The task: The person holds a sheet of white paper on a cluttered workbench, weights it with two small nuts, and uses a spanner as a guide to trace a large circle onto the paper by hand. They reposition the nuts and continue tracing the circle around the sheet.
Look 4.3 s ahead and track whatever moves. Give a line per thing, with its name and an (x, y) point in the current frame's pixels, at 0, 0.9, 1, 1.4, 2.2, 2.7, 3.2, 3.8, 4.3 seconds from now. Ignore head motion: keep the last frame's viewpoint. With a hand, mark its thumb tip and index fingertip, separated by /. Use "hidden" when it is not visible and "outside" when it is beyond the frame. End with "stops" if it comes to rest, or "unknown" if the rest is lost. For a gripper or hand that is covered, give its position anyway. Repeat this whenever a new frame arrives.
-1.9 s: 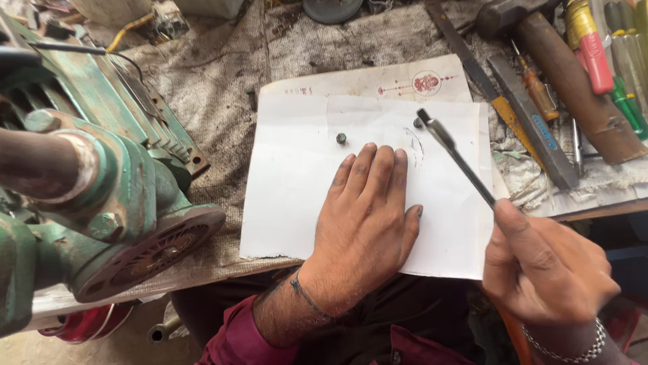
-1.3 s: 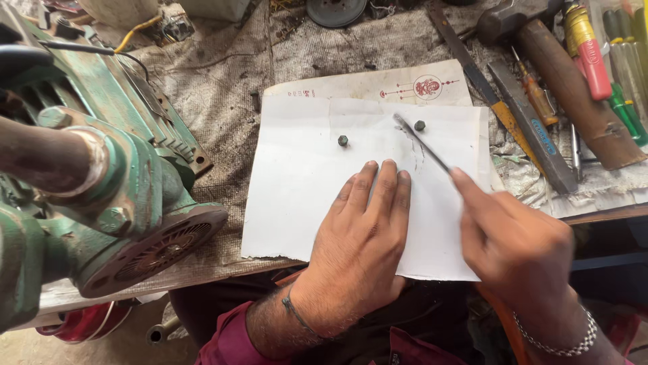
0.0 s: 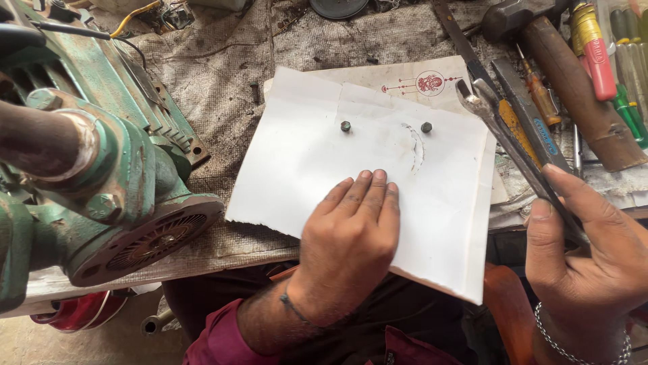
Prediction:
steel open-ended spanner: (518, 159) (466, 161) (479, 159) (507, 151) (461, 160) (468, 167) (457, 167) (470, 166) (465, 162)
left hand: (383, 205)/(386, 185) (455, 264)/(406, 167) (460, 229)/(411, 146) (444, 210)/(407, 138) (435, 250)/(403, 161) (442, 244)/(400, 159) (439, 239)/(399, 158) (437, 235)/(399, 157) (433, 236)/(397, 160)
right hand: (543, 209)/(555, 181) (494, 202)/(485, 163) (496, 197)/(493, 159) (531, 191)/(533, 167) (490, 206)/(487, 176) (488, 213)/(482, 179) (480, 205)/(474, 172) (487, 202)/(479, 170) (480, 197)/(476, 170)

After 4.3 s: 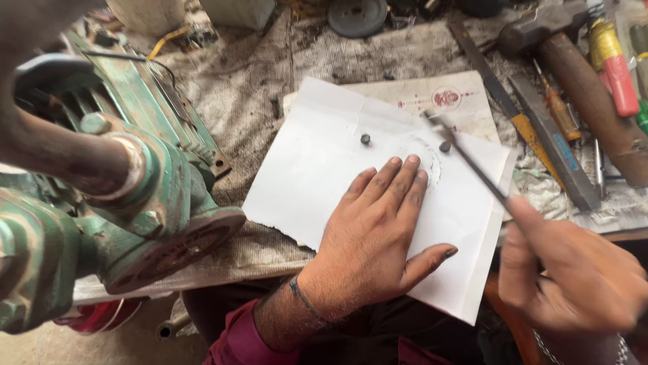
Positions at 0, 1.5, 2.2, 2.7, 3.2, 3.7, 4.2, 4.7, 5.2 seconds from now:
steel open-ended spanner: (482, 176) (452, 175) (471, 174) (457, 172) (447, 167) (469, 176) (455, 174) (458, 172) (486, 168)
right hand: (498, 212)/(493, 185) (490, 215)/(483, 192) (490, 196)/(491, 178) (492, 205)/(487, 184) (483, 201)/(478, 173) (492, 200)/(494, 183) (490, 206)/(490, 185) (488, 202)/(487, 178) (496, 194)/(497, 170)

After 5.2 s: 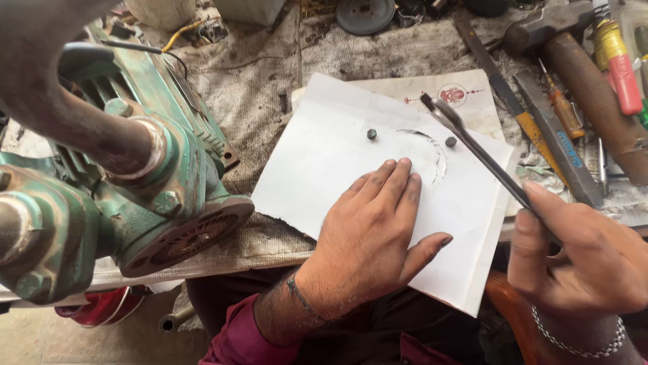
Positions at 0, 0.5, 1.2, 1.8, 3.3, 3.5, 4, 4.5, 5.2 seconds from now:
steel open-ended spanner: (490, 164) (467, 163) (476, 173) (487, 182) (484, 192) (470, 186) (471, 188) (478, 188) (497, 226)
right hand: (500, 190)/(501, 166) (491, 193)/(491, 174) (506, 203)/(507, 177) (529, 229)/(531, 205) (501, 227)/(501, 199) (499, 231)/(497, 202) (507, 231)/(503, 206) (508, 232)/(508, 203) (516, 264)/(521, 238)

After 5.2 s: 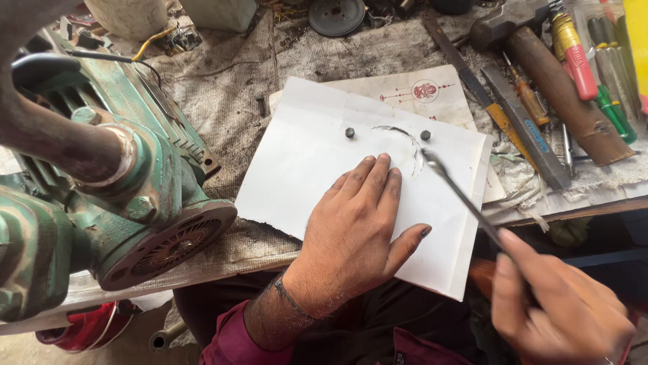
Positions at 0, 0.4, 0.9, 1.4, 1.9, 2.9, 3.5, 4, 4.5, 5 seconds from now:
steel open-ended spanner: (477, 214) (456, 208) (460, 207) (458, 206) (463, 210) (546, 141) (412, 87) (418, 100) (508, 136) (454, 179)
small dark hex nut: (349, 133) (349, 133) (349, 133) (349, 133) (349, 133) (349, 133) (349, 133) (354, 129) (373, 131) (372, 132)
small dark hex nut: (425, 135) (425, 135) (425, 135) (425, 135) (425, 135) (425, 135) (425, 135) (430, 144) (437, 175) (438, 175)
left hand: (424, 230)/(388, 170) (424, 232)/(400, 179) (424, 232)/(400, 179) (423, 232)/(399, 178) (422, 231)/(399, 179) (445, 267)/(389, 185) (451, 244)/(384, 188) (438, 237)/(377, 197) (402, 229)/(373, 206) (396, 215)/(386, 174)
right hand: (497, 249)/(499, 223) (497, 250)/(500, 226) (496, 252)/(501, 229) (491, 249)/(492, 227) (491, 245)/(493, 222) (558, 203)/(567, 180) (431, 98)/(431, 96) (440, 114)/(444, 109) (510, 179)/(521, 169) (486, 208)/(487, 192)

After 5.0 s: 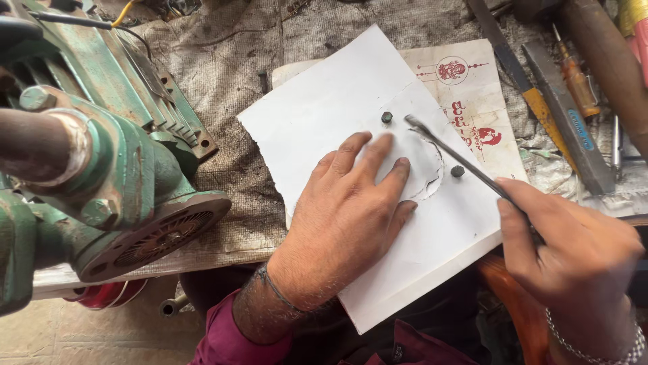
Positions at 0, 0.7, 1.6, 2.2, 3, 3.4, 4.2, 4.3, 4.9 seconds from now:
steel open-ended spanner: (476, 172) (486, 175) (464, 164) (475, 172) (460, 164) (478, 172) (470, 172) (454, 158) (462, 153)
left hand: (407, 209)/(400, 164) (411, 201)/(402, 166) (416, 205)/(405, 157) (414, 205)/(400, 157) (416, 207)/(393, 156) (416, 209)/(395, 157) (411, 213)/(385, 165) stops
right hand: (509, 206)/(512, 189) (515, 208)/(515, 185) (509, 206)/(509, 187) (502, 204)/(503, 187) (503, 198)/(498, 180) (507, 192)/(505, 172) (505, 188)/(505, 173) (501, 186)/(502, 173) (501, 183)/(501, 169)

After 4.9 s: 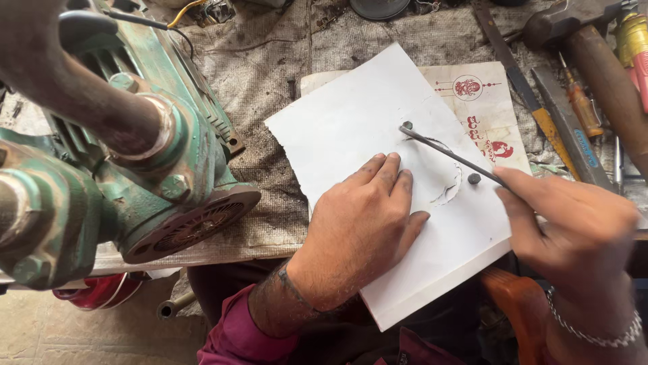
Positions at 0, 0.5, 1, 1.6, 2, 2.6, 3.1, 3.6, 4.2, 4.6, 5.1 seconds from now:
steel open-ended spanner: (472, 166) (467, 167) (467, 168) (495, 174) (486, 173) (486, 125) (489, 119) (475, 158) (482, 174) (470, 172) (476, 175)
small dark hex nut: (407, 126) (407, 126) (407, 126) (407, 126) (407, 126) (407, 126) (413, 127) (428, 136) stops
small dark hex nut: (474, 178) (474, 178) (474, 178) (474, 178) (474, 178) (474, 178) (471, 187) (459, 214) stops
left hand: (424, 219)/(401, 172) (424, 219)/(401, 172) (423, 221)/(399, 173) (421, 219)/(400, 173) (421, 217)/(400, 172) (430, 233)/(410, 180) (439, 261)/(413, 195) (397, 245)/(400, 201) (400, 252)/(400, 200) stops
right hand: (508, 196)/(509, 183) (503, 198)/(503, 182) (502, 198)/(503, 183) (528, 197)/(531, 184) (528, 202)/(531, 187) (496, 161)/(507, 157) (466, 177)/(491, 164) (490, 185)/(499, 186) (514, 186)/(514, 171) (510, 196)/(507, 182) (515, 188)/(514, 172)

